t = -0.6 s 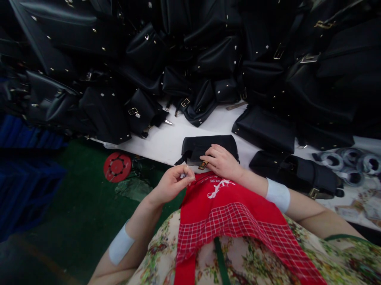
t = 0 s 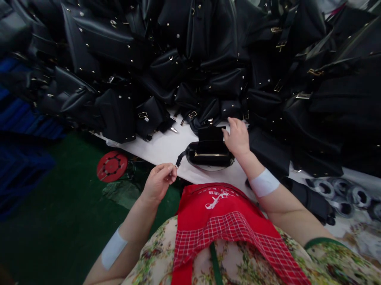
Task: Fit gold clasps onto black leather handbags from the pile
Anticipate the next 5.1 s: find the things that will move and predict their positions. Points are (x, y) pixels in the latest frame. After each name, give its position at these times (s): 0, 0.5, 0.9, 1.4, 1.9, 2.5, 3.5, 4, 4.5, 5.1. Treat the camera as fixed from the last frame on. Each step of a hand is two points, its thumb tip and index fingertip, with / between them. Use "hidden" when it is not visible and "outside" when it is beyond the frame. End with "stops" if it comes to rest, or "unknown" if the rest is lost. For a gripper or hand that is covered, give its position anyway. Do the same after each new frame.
black leather handbag with gold clasp: (210, 153) (202, 140) (201, 141) (193, 142) (202, 150) (225, 162) (208, 160) (204, 159) (206, 159) (322, 128)
left hand: (174, 167)/(171, 178) (168, 173)/(167, 171) (165, 154)/(168, 155) (155, 151)/(160, 154) (162, 157)/(166, 160) (184, 155)/(185, 150) (182, 137)/(184, 134) (180, 143)/(178, 143) (175, 143)/(175, 146) (178, 144)/(182, 145)
right hand: (224, 129)/(224, 121) (213, 142)/(212, 138) (207, 151)/(208, 142) (200, 151)/(204, 155) (225, 128)/(224, 129) (251, 133)/(241, 134) (229, 139)/(225, 144) (223, 147)/(223, 144) (229, 141)/(226, 141) (337, 133)/(344, 138)

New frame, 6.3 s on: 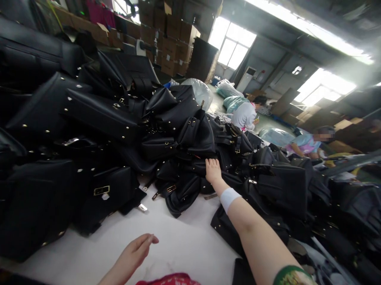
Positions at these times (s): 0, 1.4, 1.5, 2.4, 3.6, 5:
black leather handbag with buckle strap: (199, 167) (191, 253) (186, 253) outside outside (205, 282)
left hand: (156, 236)/(158, 245) (172, 245)/(176, 236) (165, 246)/(170, 235) (192, 261)/(196, 257) (172, 269)/(166, 273) (192, 274)/(192, 274)
right hand: (209, 171)/(207, 160) (187, 221)/(190, 229) (187, 226)/(187, 233) (217, 269)/(216, 272) outside (190, 240)/(189, 246)

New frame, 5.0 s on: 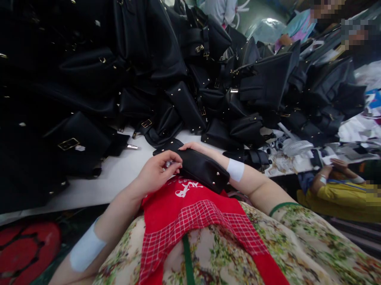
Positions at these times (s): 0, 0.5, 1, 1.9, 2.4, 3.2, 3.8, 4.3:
black leather handbag with buckle strap: (196, 167) (182, 165) (178, 164) (171, 160) stops
left hand: (179, 163)/(180, 164) (206, 172)/(206, 172) (173, 152)/(172, 153) (152, 154)/(156, 155) (177, 161)/(176, 161) (175, 160)/(175, 161) (173, 158)/(173, 162) (171, 159)/(172, 159)
right hand: (178, 151)/(178, 154) (173, 137)/(171, 141) unknown

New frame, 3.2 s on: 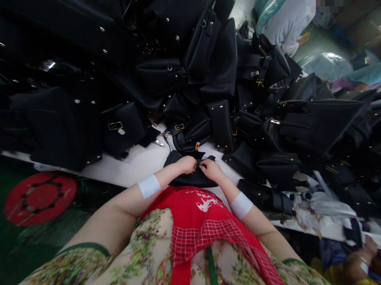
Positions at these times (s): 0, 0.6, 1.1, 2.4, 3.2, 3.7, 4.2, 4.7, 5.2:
left hand: (194, 171)/(194, 172) (193, 168)/(192, 173) (190, 169)/(191, 169) (191, 165)/(192, 169) (187, 160)/(189, 163) (186, 163)/(187, 172) (196, 177)/(197, 187) (195, 186)/(190, 191) (187, 184)/(182, 184)
right hand: (201, 166)/(199, 166) (200, 162)/(198, 163) (196, 173)/(194, 173) (194, 165)/(193, 164) (195, 152)/(190, 154) (192, 164)/(191, 164) (199, 175)/(199, 177) (196, 171)/(195, 178) (196, 164)/(194, 176)

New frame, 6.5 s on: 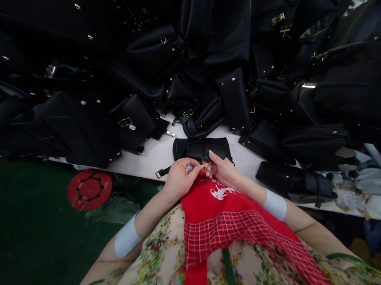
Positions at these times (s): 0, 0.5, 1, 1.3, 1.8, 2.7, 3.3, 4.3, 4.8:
black leather handbag with buckle strap: (201, 152) (203, 151) (203, 151) (204, 150) (204, 150) (212, 148) (212, 150) (207, 150) (202, 150)
right hand: (209, 151)/(208, 165) (208, 154)/(207, 170) (209, 154)/(208, 171) (209, 152)/(207, 167) (208, 153)/(207, 168) (212, 149)/(209, 166) (213, 150)/(210, 167) (215, 164)/(216, 168) (212, 165)/(205, 162)

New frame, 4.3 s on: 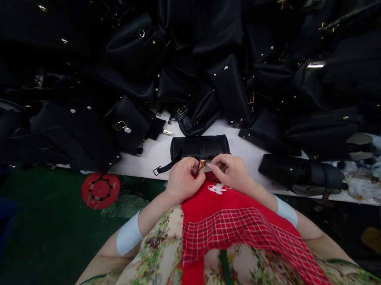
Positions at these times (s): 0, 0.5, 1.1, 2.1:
black leather handbag with buckle strap: (200, 150) (194, 150) (187, 151) (191, 155)
left hand: (202, 168)/(196, 174) (199, 170)/(193, 176) (198, 166)/(197, 169) (202, 175)/(203, 177)
right hand: (208, 164)/(211, 167) (204, 165)/(198, 162) (206, 168)/(203, 165) (206, 169)/(203, 170)

